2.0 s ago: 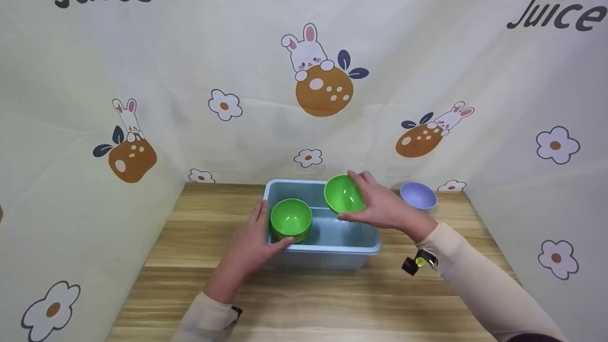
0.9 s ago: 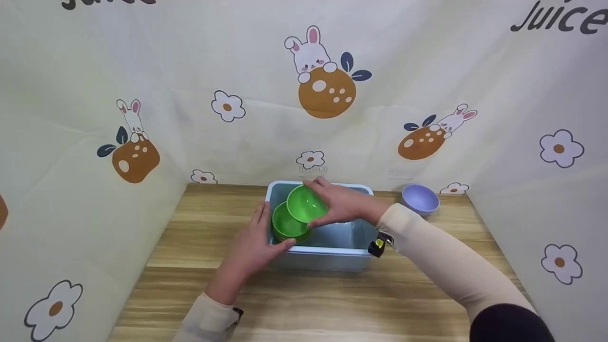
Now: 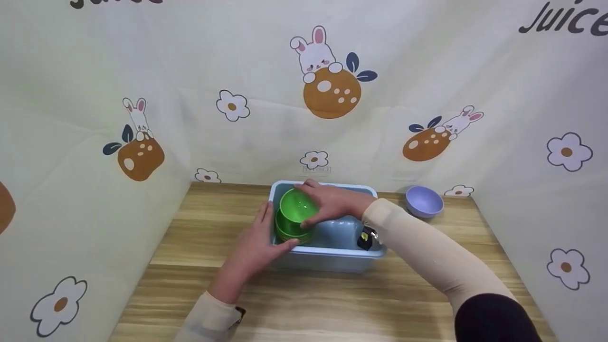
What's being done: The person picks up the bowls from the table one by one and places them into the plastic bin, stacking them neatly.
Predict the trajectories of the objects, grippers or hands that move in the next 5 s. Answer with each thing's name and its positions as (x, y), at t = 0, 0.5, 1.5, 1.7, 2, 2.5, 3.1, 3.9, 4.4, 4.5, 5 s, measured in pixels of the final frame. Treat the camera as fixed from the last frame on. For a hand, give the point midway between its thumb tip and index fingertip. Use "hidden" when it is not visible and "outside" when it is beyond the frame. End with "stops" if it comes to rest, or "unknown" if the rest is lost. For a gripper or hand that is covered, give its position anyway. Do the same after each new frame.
right hand: (293, 209) (289, 213) (288, 220) (288, 220) (288, 220) (303, 211) (359, 204) (411, 220) (418, 222) (421, 220) (428, 208)

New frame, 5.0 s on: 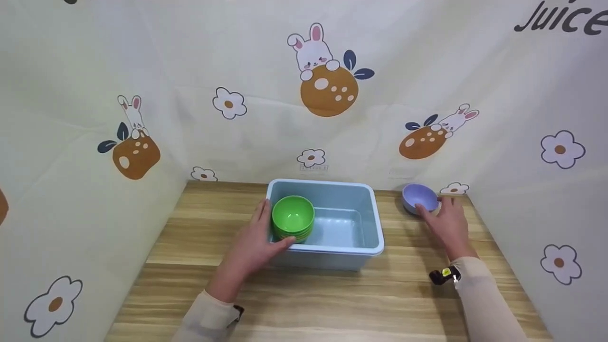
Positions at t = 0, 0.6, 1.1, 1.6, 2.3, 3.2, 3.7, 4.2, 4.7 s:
purple plastic bowl: (420, 199) (419, 199) (419, 199) (419, 198) (419, 199) (413, 203) (411, 201) (408, 196) (406, 192)
right hand: (424, 205) (418, 195) (415, 194) (414, 196) (414, 198) (407, 202) (403, 200) (400, 196) (399, 192)

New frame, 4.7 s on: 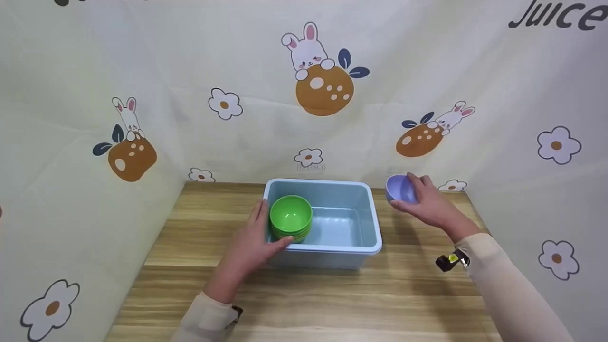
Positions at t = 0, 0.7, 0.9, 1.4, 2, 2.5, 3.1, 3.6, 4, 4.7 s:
purple plastic bowl: (403, 190) (398, 186) (394, 185) (382, 186) (363, 189) (349, 192) (331, 196) (319, 197) (310, 198) (294, 202)
right hand: (396, 191) (390, 186) (386, 186) (374, 187) (355, 191) (339, 196) (322, 200) (310, 202) (301, 203) (285, 207)

